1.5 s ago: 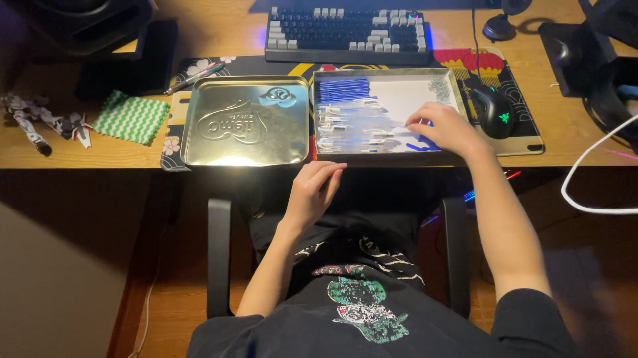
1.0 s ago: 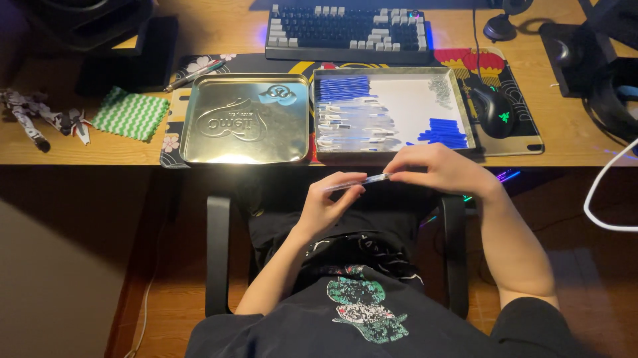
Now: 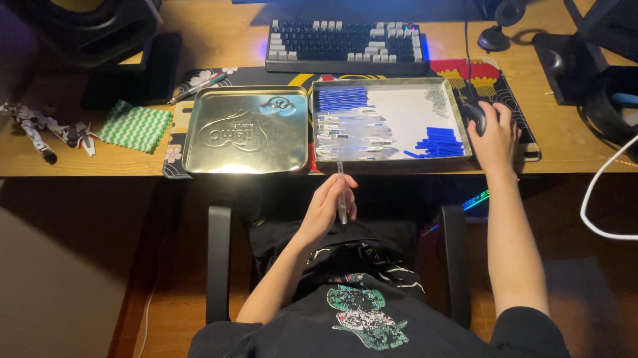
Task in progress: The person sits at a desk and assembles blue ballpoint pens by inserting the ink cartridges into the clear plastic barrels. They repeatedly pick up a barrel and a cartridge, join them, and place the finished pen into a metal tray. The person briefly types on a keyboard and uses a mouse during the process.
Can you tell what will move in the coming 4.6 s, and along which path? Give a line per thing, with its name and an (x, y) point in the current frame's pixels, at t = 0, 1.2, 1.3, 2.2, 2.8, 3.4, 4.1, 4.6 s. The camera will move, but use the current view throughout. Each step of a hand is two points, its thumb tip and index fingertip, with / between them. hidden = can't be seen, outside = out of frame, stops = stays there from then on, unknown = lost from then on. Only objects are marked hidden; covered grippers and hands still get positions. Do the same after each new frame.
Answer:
clear pen barrel: (342, 193) (360, 179) (357, 184) (349, 192) (357, 193) (361, 197) (363, 199) (365, 201)
black computer mouse: (480, 119) (479, 128) (477, 129) (487, 127) (494, 134) stops
left hand: (342, 179)/(356, 185) (352, 189)/(357, 185) (358, 196)/(362, 180) (354, 192)/(368, 193) (363, 196)/(372, 191) (369, 201)/(376, 193) (373, 203)/(379, 195) (372, 205)/(379, 198)
right hand: (471, 123)/(480, 104) (468, 133)/(474, 114) (467, 134)/(474, 114) (480, 129)/(491, 112) (498, 347)/(471, 347) (402, 137)/(398, 145) (438, 113)/(439, 113) (441, 107)/(439, 105)

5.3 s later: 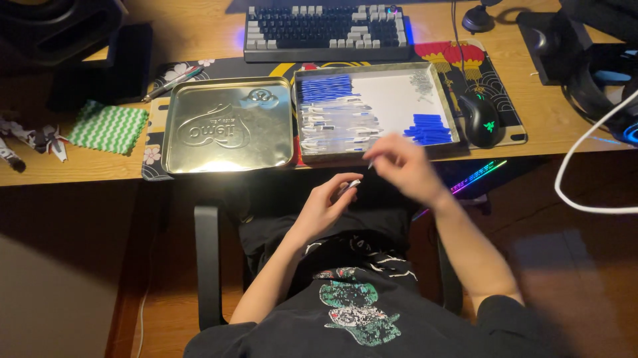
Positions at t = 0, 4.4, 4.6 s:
clear pen barrel: (348, 188) (281, 188) (295, 202)
left hand: (354, 191)/(362, 177) (272, 158)/(288, 149) (300, 170)/(312, 171)
right hand: (374, 159)/(367, 156) (593, 210)/(593, 240) (465, 108)/(454, 110)

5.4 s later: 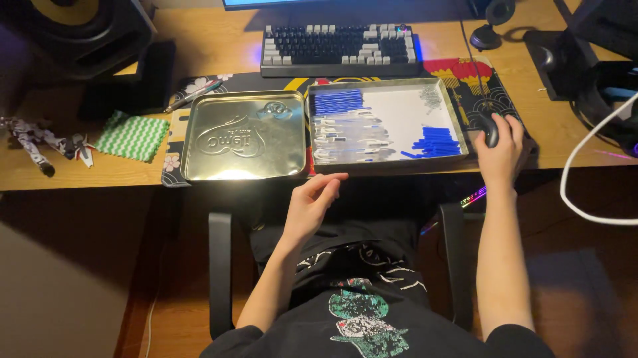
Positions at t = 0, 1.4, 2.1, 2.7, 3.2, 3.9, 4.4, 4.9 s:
clear pen barrel: hidden hidden (336, 183) (329, 177) (329, 178) (333, 182) (335, 197) (334, 194)
black computer mouse: (489, 130) (512, 125) (501, 131) (488, 135) (495, 143) stops
left hand: (336, 182)/(347, 176) (340, 185)/(345, 181) (342, 185)/(345, 176) (335, 178)/(336, 171) (335, 179)/(337, 172) (339, 182)/(340, 173) (328, 174)/(336, 165) (336, 178)/(341, 168)
right hand: (485, 134)/(493, 116) (504, 130)/(520, 113) (495, 136)/(505, 118) (484, 139)/(491, 121) (495, 234)/(462, 227) (472, 292)/(465, 303) (376, 110)/(371, 107) (372, 99)/(371, 98)

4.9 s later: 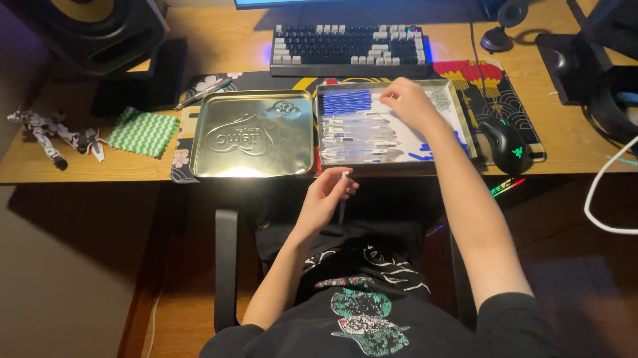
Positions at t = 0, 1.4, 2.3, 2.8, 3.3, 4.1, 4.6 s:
blue pen plunger: hidden hidden hidden hidden hidden (418, 157) (380, 184)
left hand: (346, 179)/(351, 170) (368, 200)/(369, 190) (367, 197)/(368, 187) stops
right hand: (383, 101)/(382, 100) (420, 169)/(421, 169) (417, 168)/(417, 167) (440, 131)/(438, 128) (439, 130)/(440, 134) (418, 152)/(425, 141) (385, 180)/(391, 172)

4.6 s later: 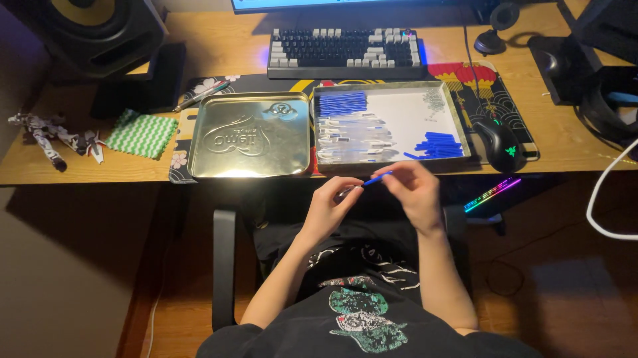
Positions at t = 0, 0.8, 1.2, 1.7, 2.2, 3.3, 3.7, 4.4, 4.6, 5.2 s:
clear pen barrel: (345, 192) (341, 192) (348, 189) (341, 198) (352, 190) (367, 188) (356, 184) (362, 192) (361, 191) (360, 187)
left hand: (361, 191)/(363, 182) (359, 190)/(360, 181) (361, 194)/(360, 179) (361, 201)/(368, 196) (362, 192)/(364, 183) (366, 198)/(368, 182) (358, 190)/(357, 180) (362, 195)/(364, 189) (359, 194)/(362, 188) (357, 191)/(361, 184)
right hand: (380, 176)/(385, 168) (368, 183)/(371, 176) (369, 183)/(372, 172) (345, 224)/(349, 167) (388, 195)/(392, 148) (378, 187)/(376, 152) (382, 174)/(375, 176) (387, 176)/(370, 186) (384, 178)/(370, 184) (386, 174)/(363, 175)

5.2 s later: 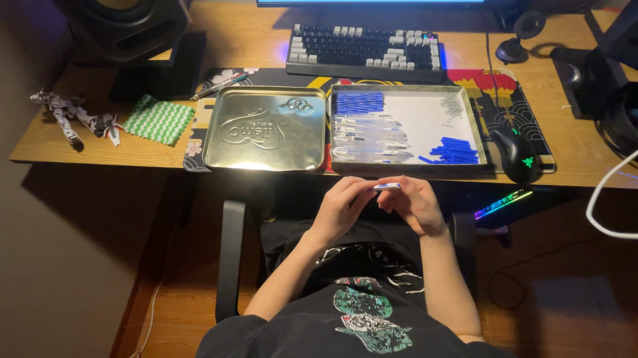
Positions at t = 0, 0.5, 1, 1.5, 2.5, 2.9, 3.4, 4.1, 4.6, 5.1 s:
clear pen barrel: (379, 187) (301, 140) (274, 117) (224, 109) stops
blue pen plunger: (397, 186) (314, 124) (284, 108) (225, 96) (229, 93) stops
clear pen barrel: hidden hidden hidden hidden hidden hidden (343, 116) (329, 180) (354, 181) (364, 189)
left hand: (374, 191)/(378, 184) (297, 155)/(300, 138) (269, 126)/(274, 122) (225, 112)/(224, 118) (349, 130)/(351, 125) (349, 130)/(346, 125) (360, 113)/(358, 106) (329, 157)/(330, 144) (359, 180)/(362, 169) (372, 192)/(374, 179)
right hand: (403, 177)/(379, 176) (421, 173)/(408, 153) (422, 175)/(414, 151) (421, 176)/(414, 151) (417, 177)/(403, 170) (415, 175)/(402, 171) (420, 173)/(406, 169) (460, 129)/(456, 125) (454, 120)/(451, 126) (448, 120)/(450, 118)

